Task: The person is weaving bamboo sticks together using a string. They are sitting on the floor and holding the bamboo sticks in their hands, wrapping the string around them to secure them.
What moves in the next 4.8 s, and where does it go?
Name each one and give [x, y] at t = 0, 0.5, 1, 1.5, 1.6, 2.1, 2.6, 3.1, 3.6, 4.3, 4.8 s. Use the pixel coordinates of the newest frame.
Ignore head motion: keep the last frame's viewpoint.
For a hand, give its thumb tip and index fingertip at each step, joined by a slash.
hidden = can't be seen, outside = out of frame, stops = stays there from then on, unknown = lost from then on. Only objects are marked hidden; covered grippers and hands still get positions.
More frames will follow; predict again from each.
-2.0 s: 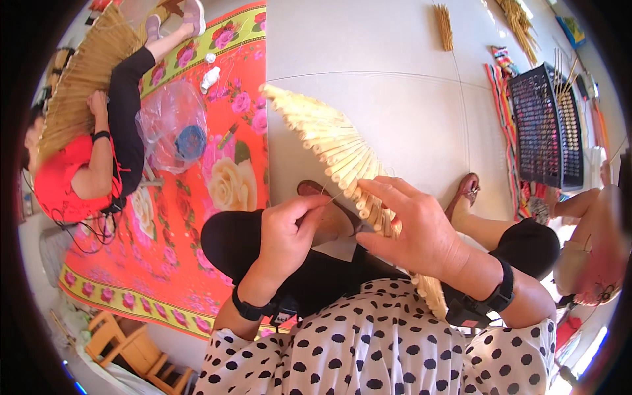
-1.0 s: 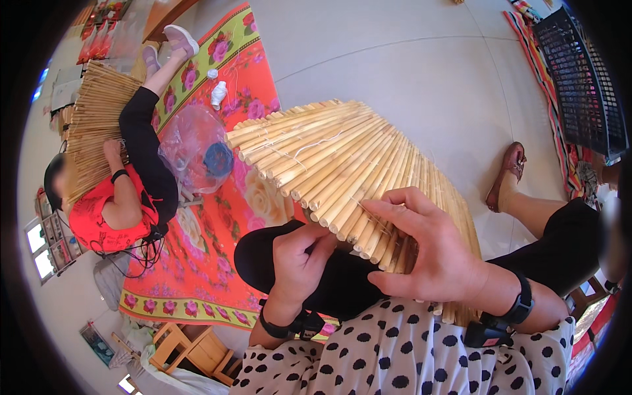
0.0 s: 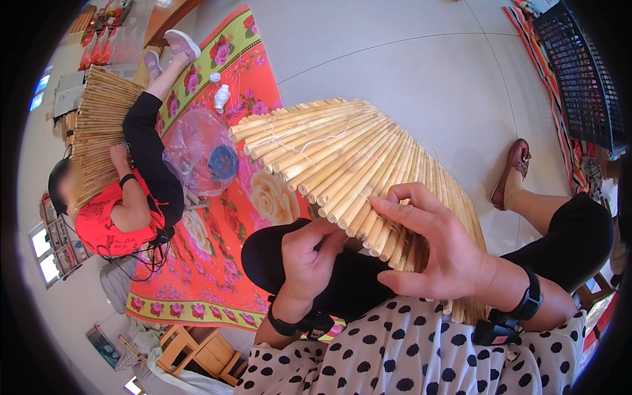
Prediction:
woven bamboo stick panel: [367, 170] [370, 174] [375, 176] [371, 221] [381, 257] [498, 224] [538, 190] [514, 192] [512, 176] [521, 197] [523, 203]
white string: [305, 151] [300, 159] [300, 158] hidden hidden hidden hidden [513, 259] [530, 259] [537, 228] [527, 242]
left hand: [339, 233]/[341, 229] [337, 230]/[346, 212] [332, 225]/[328, 191] [284, 208]/[288, 197] [291, 224]/[283, 217] [438, 271]/[422, 275] [536, 282]/[524, 261] [540, 218]/[540, 212] [534, 231]/[533, 229] [541, 221]/[528, 222] [501, 217]/[495, 226]
right hand: [386, 282]/[375, 204] [384, 284]/[372, 211] [384, 274]/[373, 210] [415, 288]/[393, 247] [437, 316]/[418, 287] [512, 219]/[486, 207] [552, 218]/[553, 217] [548, 236]/[540, 246] [552, 223]/[550, 236] stops

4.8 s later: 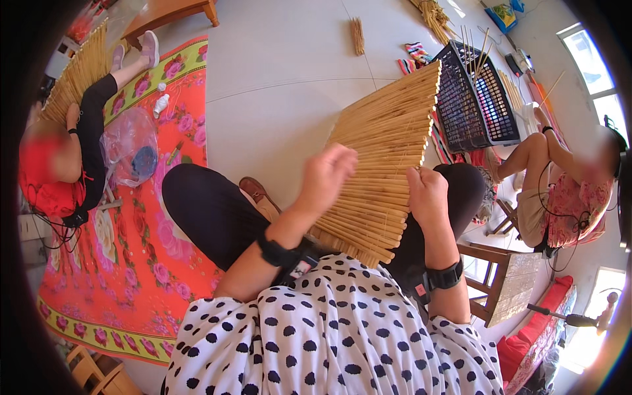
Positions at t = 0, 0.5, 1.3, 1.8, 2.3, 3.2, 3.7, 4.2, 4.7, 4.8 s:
woven bamboo stick panel: [377, 158] [363, 148] [365, 149] [361, 154] [366, 140] [364, 141] [365, 150] [358, 154] [362, 141] [363, 140]
white string: [380, 170] [386, 164] [327, 120] [346, 158] [384, 162] [381, 164] [358, 155] [325, 155] [374, 163] [374, 167]
left hand: [348, 148]/[348, 163] [377, 160]/[372, 178] [238, 93]/[256, 94] [289, 130]/[294, 130] [376, 165]/[370, 163] [370, 169]/[368, 163] [313, 118]/[312, 135] [300, 132]/[296, 135] [364, 172]/[364, 161] [360, 174]/[357, 170]
right hand: [408, 169]/[409, 184] [395, 168]/[399, 181] [396, 160]/[399, 176] [396, 162]/[402, 178] [395, 164]/[402, 178] [392, 165]/[401, 179] [395, 166]/[402, 179] [393, 161]/[401, 174] [387, 163]/[398, 177] [385, 166]/[397, 178]

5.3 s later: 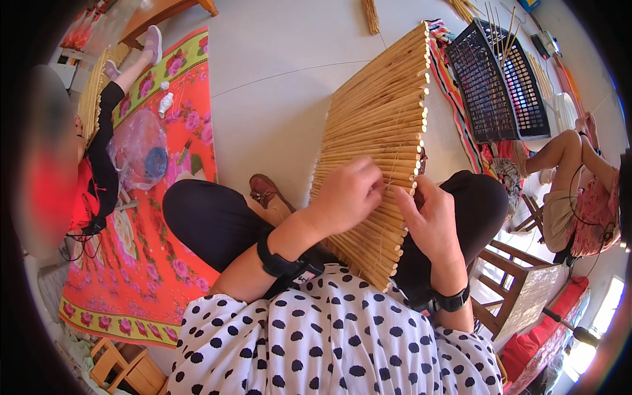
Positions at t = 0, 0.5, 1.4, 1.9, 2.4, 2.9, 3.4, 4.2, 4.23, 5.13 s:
woven bamboo stick panel: [373, 146] [373, 152] [364, 144] [289, 134] [270, 145] [269, 142] [274, 134] [351, 135] [355, 136] [362, 144]
white string: [389, 185] [391, 185] [387, 172] hidden hidden hidden hidden [367, 160] [374, 161] [359, 152]
left hand: [379, 185]/[374, 181] [384, 192]/[376, 202] [378, 147]/[371, 172] [252, 132]/[256, 135] [238, 178]/[233, 147] [237, 172]/[235, 146] [235, 172]/[233, 149] [328, 137]/[340, 147] [336, 136]/[347, 147] [320, 124]/[325, 125]
right hand: [395, 190]/[410, 198] [401, 175]/[417, 192] [400, 182]/[410, 195] [280, 218]/[285, 169] [272, 242]/[256, 199] [269, 249]/[255, 193] [263, 251]/[256, 187] [378, 203]/[382, 173] [382, 197]/[388, 172] [414, 153]/[423, 155]

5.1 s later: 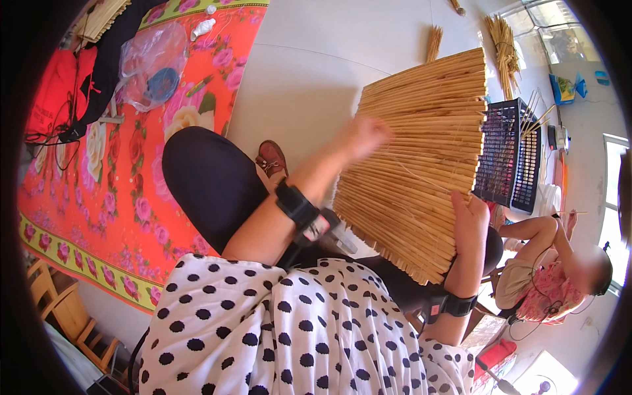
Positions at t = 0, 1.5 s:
woven bamboo stick panel: [415, 163] [468, 167]
white string: [407, 168] [401, 182]
left hand: [387, 126]/[385, 128] [328, 158]/[327, 156]
right hand: [458, 192]/[458, 195] [514, 235]/[513, 235]

